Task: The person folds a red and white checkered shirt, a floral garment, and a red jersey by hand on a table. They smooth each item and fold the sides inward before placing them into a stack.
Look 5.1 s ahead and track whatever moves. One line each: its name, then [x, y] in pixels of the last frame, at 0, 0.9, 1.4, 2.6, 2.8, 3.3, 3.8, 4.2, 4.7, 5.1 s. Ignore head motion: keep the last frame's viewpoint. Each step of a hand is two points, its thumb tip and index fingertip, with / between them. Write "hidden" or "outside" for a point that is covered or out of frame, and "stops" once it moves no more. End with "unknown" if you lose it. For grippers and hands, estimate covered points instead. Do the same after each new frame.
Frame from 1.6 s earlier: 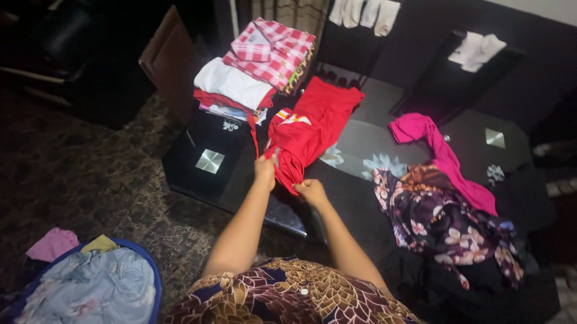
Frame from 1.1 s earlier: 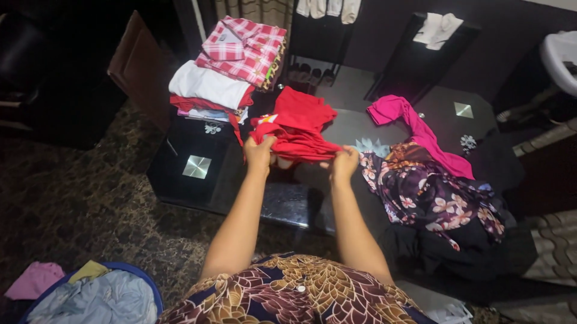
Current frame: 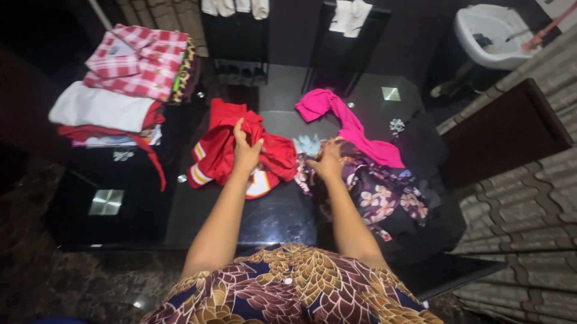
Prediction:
red jersey with number 87: [236, 151] [243, 156] [243, 155] [214, 140] [224, 144] [233, 152] [227, 151] [224, 152] [223, 154] [222, 149]
purple floral garment: [371, 187] [361, 183] [403, 178] [358, 172] stops
bright pink garment: [352, 129] [353, 121] [423, 147] [386, 137] stops
left hand: [261, 141]/[240, 119] [280, 179]/[271, 159] [281, 171]/[274, 155] [160, 107]/[155, 102] [183, 117]/[184, 104] [214, 143]/[210, 137] [214, 150]/[218, 141] [211, 163]/[206, 152] [202, 149]/[199, 147] [199, 132]/[199, 131]
right hand: [307, 163]/[324, 143] [359, 149]/[370, 141] [430, 173]/[457, 190] [262, 145]/[269, 136] [271, 139]/[275, 127] [282, 152]/[282, 144] [240, 150]/[239, 147] [248, 134]/[248, 136] [263, 134]/[262, 134] [251, 155]/[252, 146]

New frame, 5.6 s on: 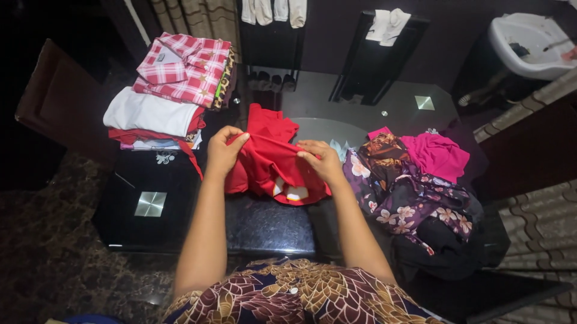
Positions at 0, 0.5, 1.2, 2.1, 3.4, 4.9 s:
left hand: [248, 135]/[244, 136] [257, 144]/[250, 139] [274, 157]/[275, 151] [290, 181]/[286, 171] [277, 161]/[271, 134] [247, 162]/[231, 160]
right hand: [300, 156]/[299, 149] [306, 142]/[308, 140] [306, 150]/[303, 144] [296, 192]/[293, 188] [293, 161]/[293, 152] [328, 126]/[328, 124]

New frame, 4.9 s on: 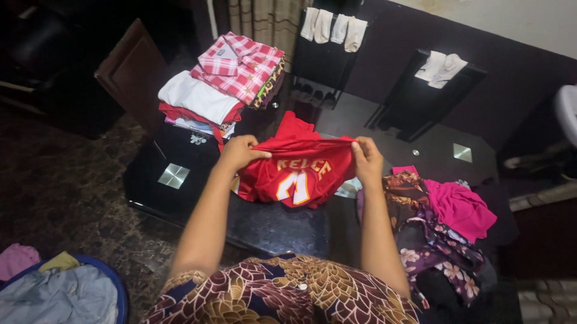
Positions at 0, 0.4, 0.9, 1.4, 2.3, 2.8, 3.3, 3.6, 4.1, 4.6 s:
red jersey with number 87: [294, 167] [285, 171] [290, 159] [321, 137] [333, 119] [332, 116] [321, 148] stops
left hand: [268, 156]/[254, 151] [240, 148]/[237, 141] [233, 117]/[231, 121] [255, 87]/[258, 76] [284, 71]/[268, 16] [290, 72]/[298, 31] [274, 186]/[279, 165] [277, 197]/[268, 175] [271, 204]/[269, 179] [269, 220]/[262, 188]
right hand: [354, 144]/[354, 142] [328, 190]/[331, 179] [363, 180]/[362, 175] [414, 155]/[416, 144] [441, 109]/[484, 87] [385, 104]/[429, 84] [339, 211]/[348, 190] [337, 211]/[347, 194] [332, 217]/[342, 201] [309, 231]/[325, 215]

